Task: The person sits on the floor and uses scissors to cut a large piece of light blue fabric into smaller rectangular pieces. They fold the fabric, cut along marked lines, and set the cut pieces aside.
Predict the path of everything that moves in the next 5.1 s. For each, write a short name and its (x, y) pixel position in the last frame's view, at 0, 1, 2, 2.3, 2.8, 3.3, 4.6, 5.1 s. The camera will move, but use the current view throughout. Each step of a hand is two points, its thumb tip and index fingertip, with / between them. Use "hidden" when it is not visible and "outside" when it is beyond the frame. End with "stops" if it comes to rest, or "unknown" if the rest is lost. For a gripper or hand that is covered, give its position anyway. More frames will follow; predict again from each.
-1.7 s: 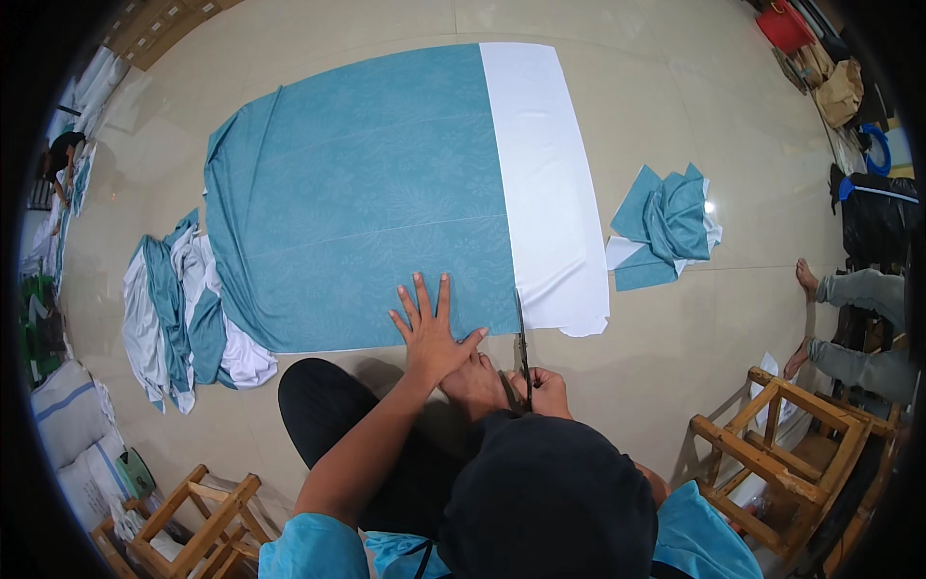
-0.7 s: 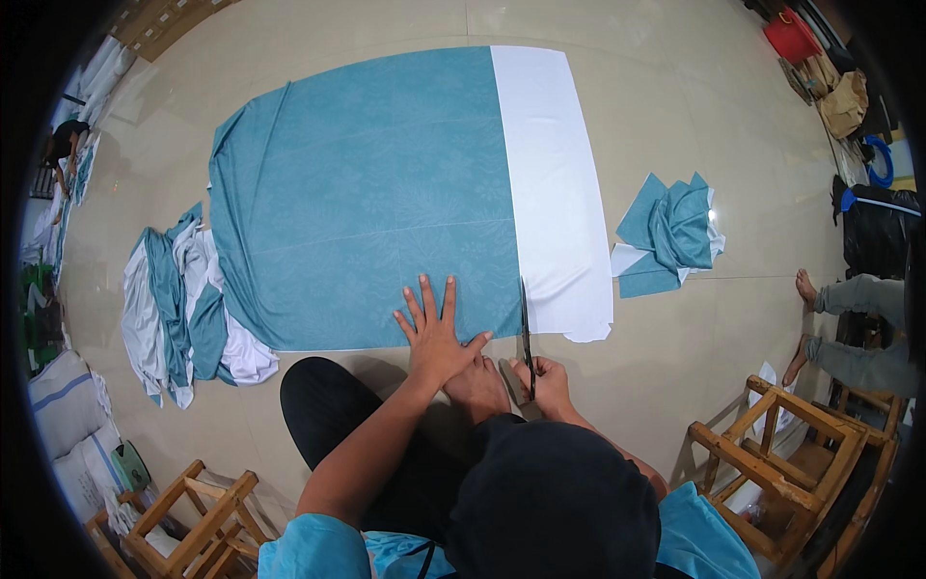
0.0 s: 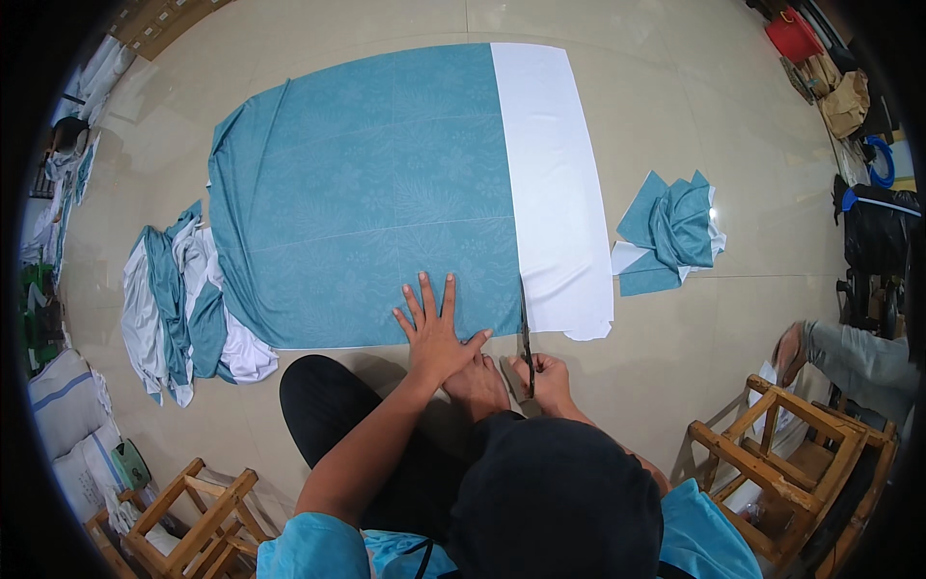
black scissors: (527, 336) (525, 319) (525, 302) (525, 289) (522, 289) (521, 273) (521, 257) (519, 238)
right hand: (513, 357)/(522, 375) (511, 341)/(521, 358) (510, 320)/(522, 339) (509, 308)/(522, 327) (506, 308)/(520, 325) (505, 291)/(518, 311) (503, 274)/(518, 293) (502, 253)/(516, 276)

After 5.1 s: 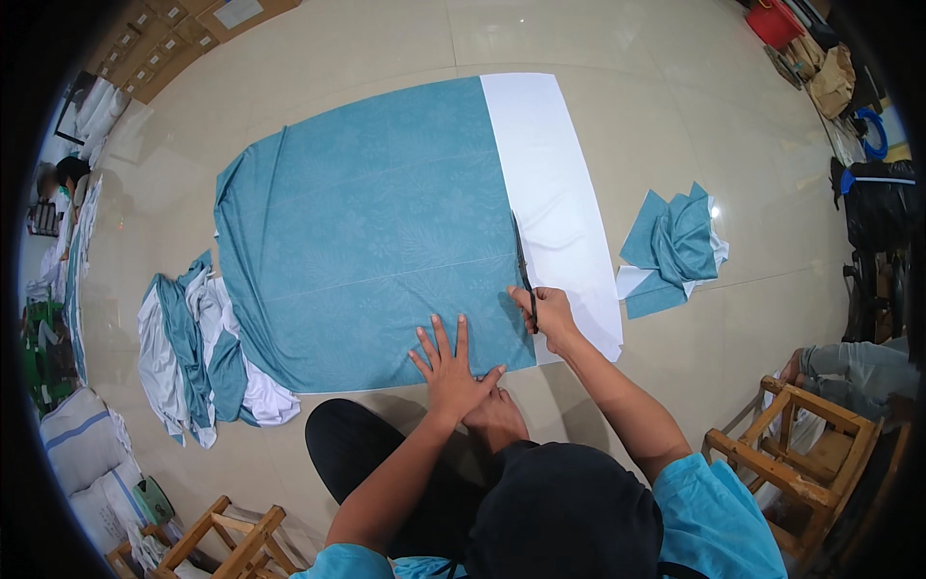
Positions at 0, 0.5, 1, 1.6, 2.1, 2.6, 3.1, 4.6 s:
black scissors: (525, 272) (524, 272) (521, 253) (520, 238) (518, 228) (518, 225) (513, 211) (507, 181)
right hand: (510, 289)/(525, 309) (508, 285)/(524, 305) (506, 269)/(519, 287) (505, 254)/(518, 272) (505, 245)/(519, 265) (502, 240)/(516, 259) (498, 224)/(513, 244) (492, 192)/(504, 211)

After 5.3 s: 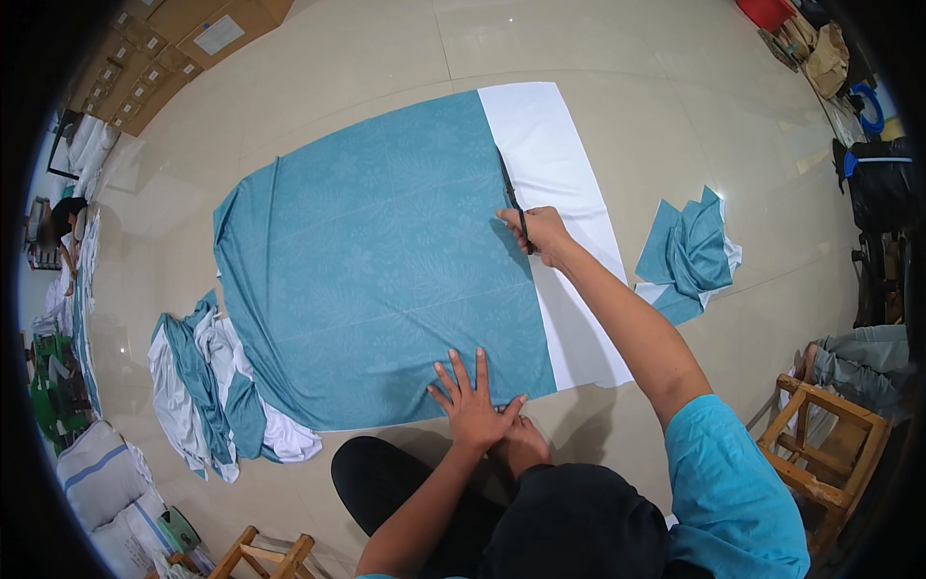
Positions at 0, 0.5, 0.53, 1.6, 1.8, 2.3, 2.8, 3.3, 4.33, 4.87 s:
black scissors: (514, 198) (510, 183) (510, 183) (504, 162) (505, 163) (502, 152) (501, 151) (498, 143) (498, 138) (497, 133)
right hand: (498, 213)/(514, 228) (494, 194)/(509, 211) (494, 194)/(509, 210) (489, 173)/(504, 188) (488, 178)/(503, 189) (487, 164)/(502, 178) (484, 163)/(500, 176) (481, 151)/(497, 164) (483, 147)/(498, 159) (479, 143)/(494, 154)

